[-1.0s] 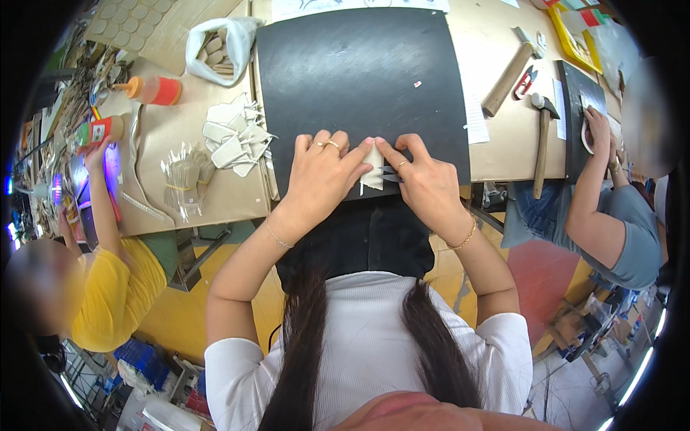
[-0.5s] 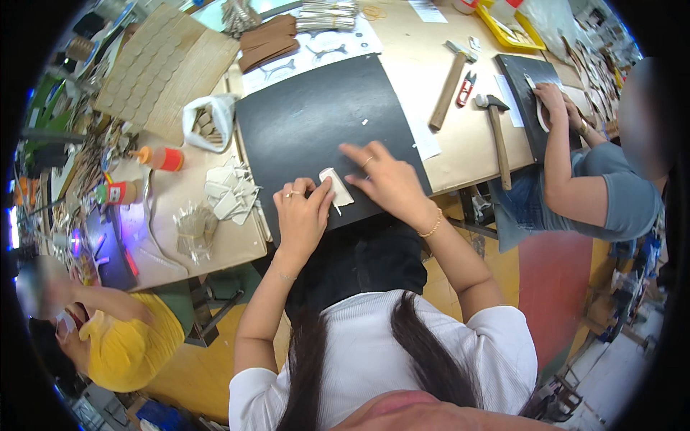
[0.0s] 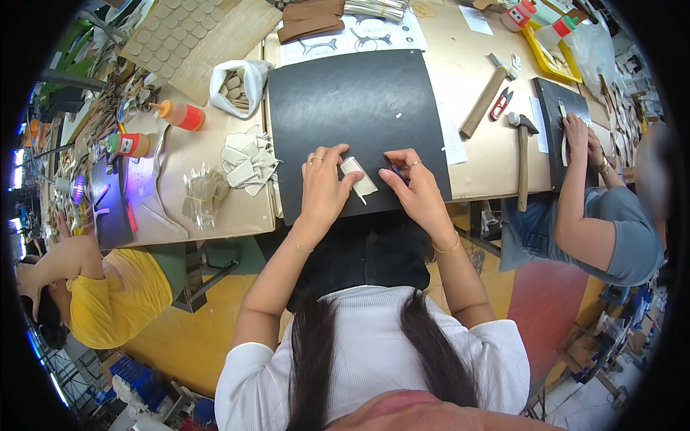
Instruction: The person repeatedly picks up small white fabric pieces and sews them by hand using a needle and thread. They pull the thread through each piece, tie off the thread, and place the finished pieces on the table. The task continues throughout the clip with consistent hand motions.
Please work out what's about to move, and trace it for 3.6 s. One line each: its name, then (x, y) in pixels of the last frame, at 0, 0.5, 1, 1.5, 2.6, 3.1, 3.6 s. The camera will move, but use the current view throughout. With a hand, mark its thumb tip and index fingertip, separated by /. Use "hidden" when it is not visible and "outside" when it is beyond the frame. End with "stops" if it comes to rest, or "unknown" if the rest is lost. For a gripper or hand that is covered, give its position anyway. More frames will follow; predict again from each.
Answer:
small white fabric piece with cord: (359, 178) (369, 193) (364, 200) (370, 212) (371, 210) (366, 195) (376, 199)
dark thread snips: (397, 172) (393, 171) (386, 174) (382, 208) (381, 228) (379, 219) (403, 167)
left hand: (358, 174)/(349, 155) (360, 180)/(358, 174) (355, 187)/(355, 188) (359, 189)/(362, 192) (366, 189)/(368, 201) (359, 172)/(364, 184) (351, 183)/(360, 185)
right hand: (381, 171)/(389, 154) (365, 176)/(368, 168) (363, 186)/(364, 175) (379, 196)/(369, 187) (386, 194)/(378, 188) (393, 191)/(375, 174) (364, 176)/(367, 176)

